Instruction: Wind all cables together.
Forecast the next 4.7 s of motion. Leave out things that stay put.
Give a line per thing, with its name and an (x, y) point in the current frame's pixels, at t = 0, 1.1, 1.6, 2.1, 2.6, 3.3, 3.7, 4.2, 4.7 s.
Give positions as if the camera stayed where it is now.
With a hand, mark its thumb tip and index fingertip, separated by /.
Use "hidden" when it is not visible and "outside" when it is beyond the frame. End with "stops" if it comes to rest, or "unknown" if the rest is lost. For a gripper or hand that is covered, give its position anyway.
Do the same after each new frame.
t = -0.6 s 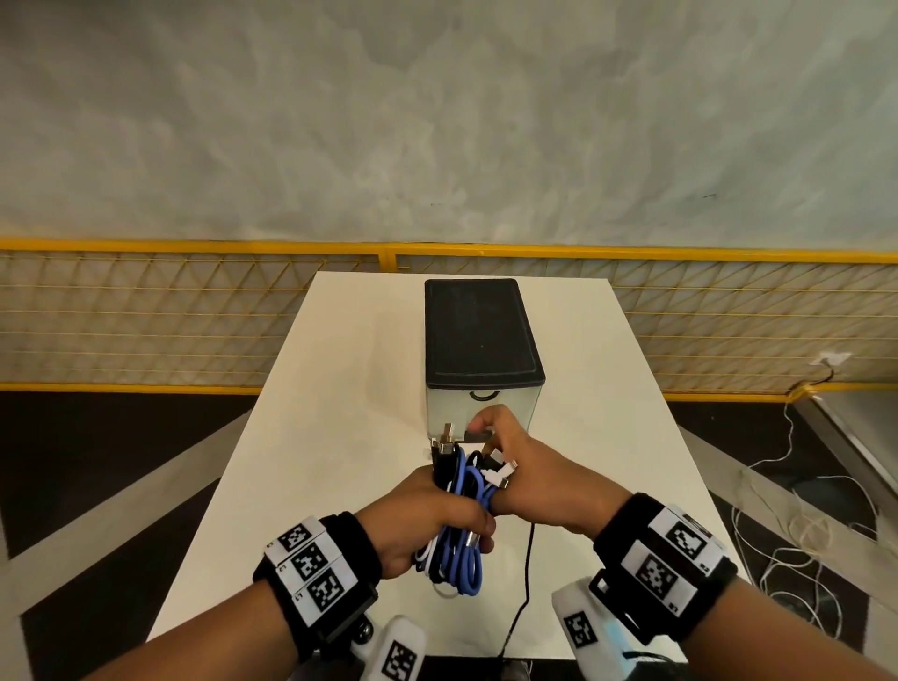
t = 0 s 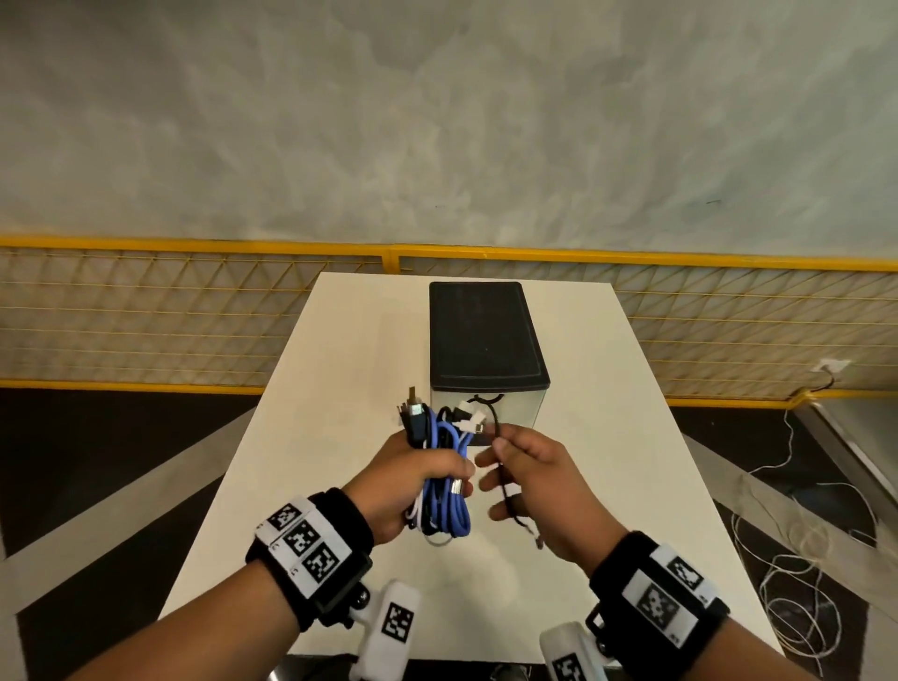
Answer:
bundle of blue, black and white cables: (443, 470) (434, 422) (478, 497) (477, 458) (461, 481) (474, 508) (453, 426) (457, 435) (449, 429)
left hand: (471, 470)/(475, 457) (461, 419)/(457, 412) (508, 508)/(515, 490) (504, 452)/(506, 437) (491, 480)/(502, 459) (503, 522)/(523, 468) (483, 429)/(480, 419) (499, 429)/(493, 426) (479, 419)/(472, 421)
right hand: (497, 442)/(474, 433) (523, 457)/(499, 504) (512, 479)/(496, 452) (495, 448)/(478, 411) (473, 464)/(491, 400) (447, 476)/(467, 401) (455, 468)/(457, 411) (463, 485)/(452, 443) (461, 483)/(458, 415)

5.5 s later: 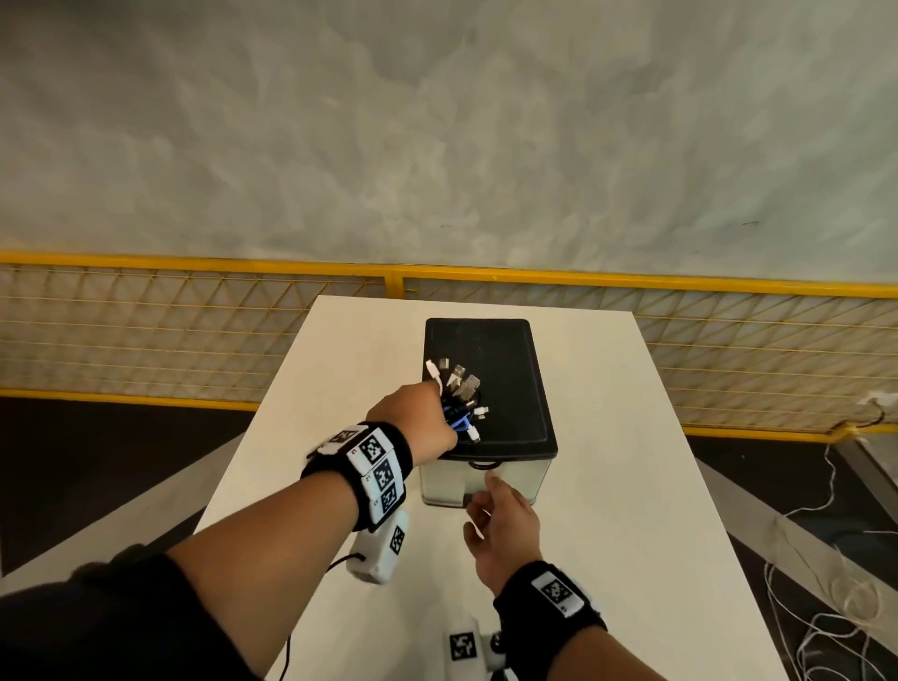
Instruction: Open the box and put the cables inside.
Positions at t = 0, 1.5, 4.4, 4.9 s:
bundle of blue, black and white cables: (455, 404) (494, 423) hidden (487, 517)
translucent plastic drawer with black handle: (485, 480) (497, 519) (501, 573) (501, 573)
left hand: (450, 433)/(441, 412) (477, 456)/(472, 434) unknown
right hand: (482, 477)/(480, 485) (495, 553)/(487, 553) unknown

